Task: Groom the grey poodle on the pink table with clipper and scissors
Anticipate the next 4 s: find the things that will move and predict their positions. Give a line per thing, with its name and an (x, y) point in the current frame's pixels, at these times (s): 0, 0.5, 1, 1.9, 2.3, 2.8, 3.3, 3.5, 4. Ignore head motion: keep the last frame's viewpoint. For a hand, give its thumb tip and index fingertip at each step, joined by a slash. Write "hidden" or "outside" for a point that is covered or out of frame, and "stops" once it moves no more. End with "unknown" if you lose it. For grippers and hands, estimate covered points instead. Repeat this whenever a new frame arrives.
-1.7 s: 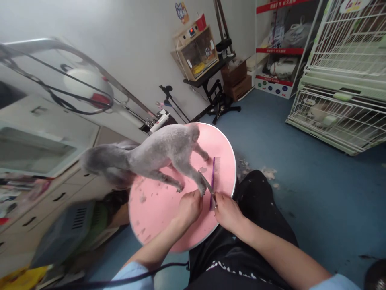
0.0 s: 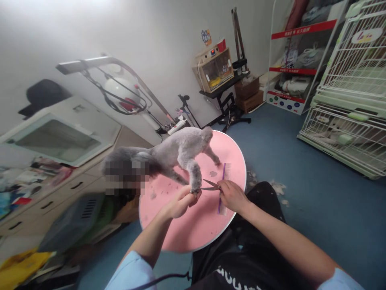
curved steel grooming scissors: (215, 187) (215, 186) (217, 186) (216, 185) (209, 190) (210, 189) (214, 187) (214, 186) (233, 197)
left hand: (197, 197)/(193, 201) (199, 196)/(194, 201) (198, 194)/(197, 200) (196, 197)/(194, 202) (195, 200)/(191, 204) (195, 202)/(192, 204) (196, 200)/(193, 203) (197, 198)/(195, 204) (163, 177)/(168, 177)
right hand: (223, 190)/(215, 185) (221, 186)/(216, 184) (226, 183)/(221, 183) (228, 184)/(222, 186) (213, 196)/(208, 191) (214, 194)/(208, 191) (219, 190)/(213, 190) (220, 191)/(213, 189) (234, 197)/(239, 191)

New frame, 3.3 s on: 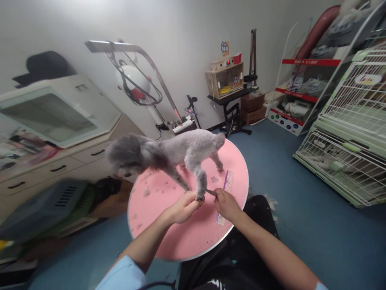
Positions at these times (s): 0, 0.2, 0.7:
curved steel grooming scissors: (213, 193) (214, 192) (231, 206)
left hand: (200, 204)/(196, 207) (201, 202)/(197, 208) (164, 175)/(168, 175)
right hand: (218, 197)/(212, 196) (219, 198)/(213, 195) (233, 206)/(238, 201)

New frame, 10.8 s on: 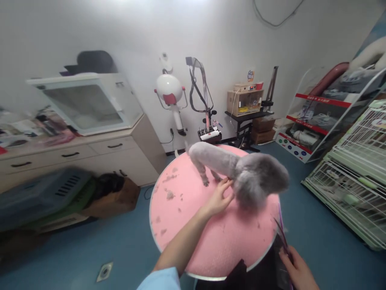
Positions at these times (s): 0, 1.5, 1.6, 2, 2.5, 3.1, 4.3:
curved steel grooming scissors: (283, 239) (226, 218) (225, 224) (195, 241) (192, 230) (195, 227) (207, 228)
purple-spined metal comb: (280, 217) (223, 214) (221, 212) (224, 219) stops
grey poodle: (232, 165) (227, 162) (226, 162) (224, 161) stops
left hand: (232, 195)/(231, 184) (197, 180)/(200, 179) (200, 181)/(201, 181) (206, 181)/(204, 183) (205, 181)/(202, 184) (200, 180)/(199, 187) (195, 183)/(200, 188)
right hand: (279, 249)/(278, 254) (229, 225)/(232, 235) (222, 237)/(224, 240) (179, 263)/(188, 251) (177, 247)/(185, 236) (181, 239)/(188, 233) (203, 244)/(201, 236)

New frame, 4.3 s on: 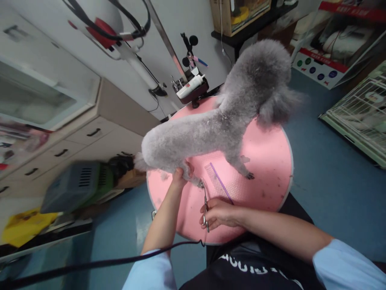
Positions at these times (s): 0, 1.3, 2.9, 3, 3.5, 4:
curved steel grooming scissors: (206, 205) (209, 204) (227, 203) (225, 195) (225, 195) (222, 196)
grey poodle: (211, 130) (210, 131) (207, 134) (200, 136) (198, 136) (206, 128)
left hand: (177, 170)/(189, 168) (176, 171)/(189, 167) (185, 168)/(199, 167) (185, 168)/(198, 163) (191, 167)/(199, 163) (201, 160)/(203, 154)
right hand: (202, 225)/(201, 213) (211, 225)/(206, 215) (241, 216)/(231, 213) (237, 202)/(231, 204) (235, 202)/(227, 202) (232, 208)/(224, 204)

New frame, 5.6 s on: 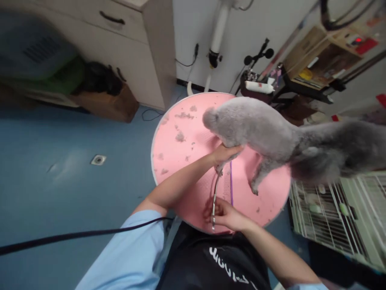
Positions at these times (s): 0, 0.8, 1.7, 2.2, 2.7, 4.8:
curved steel grooming scissors: (214, 201) (196, 185) (199, 187) (223, 200) (230, 203) (286, 279)
purple-spined metal comb: (229, 187) (229, 187) (229, 187) (229, 187) hidden (275, 252)
grey poodle: hidden (268, 133) (267, 134) (277, 143) hidden (290, 149)
right hand: (210, 222)/(209, 207) (179, 198)/(185, 193) (185, 204)/(190, 193) (230, 208)/(232, 207) (233, 211)/(233, 211) (278, 279)/(267, 255)

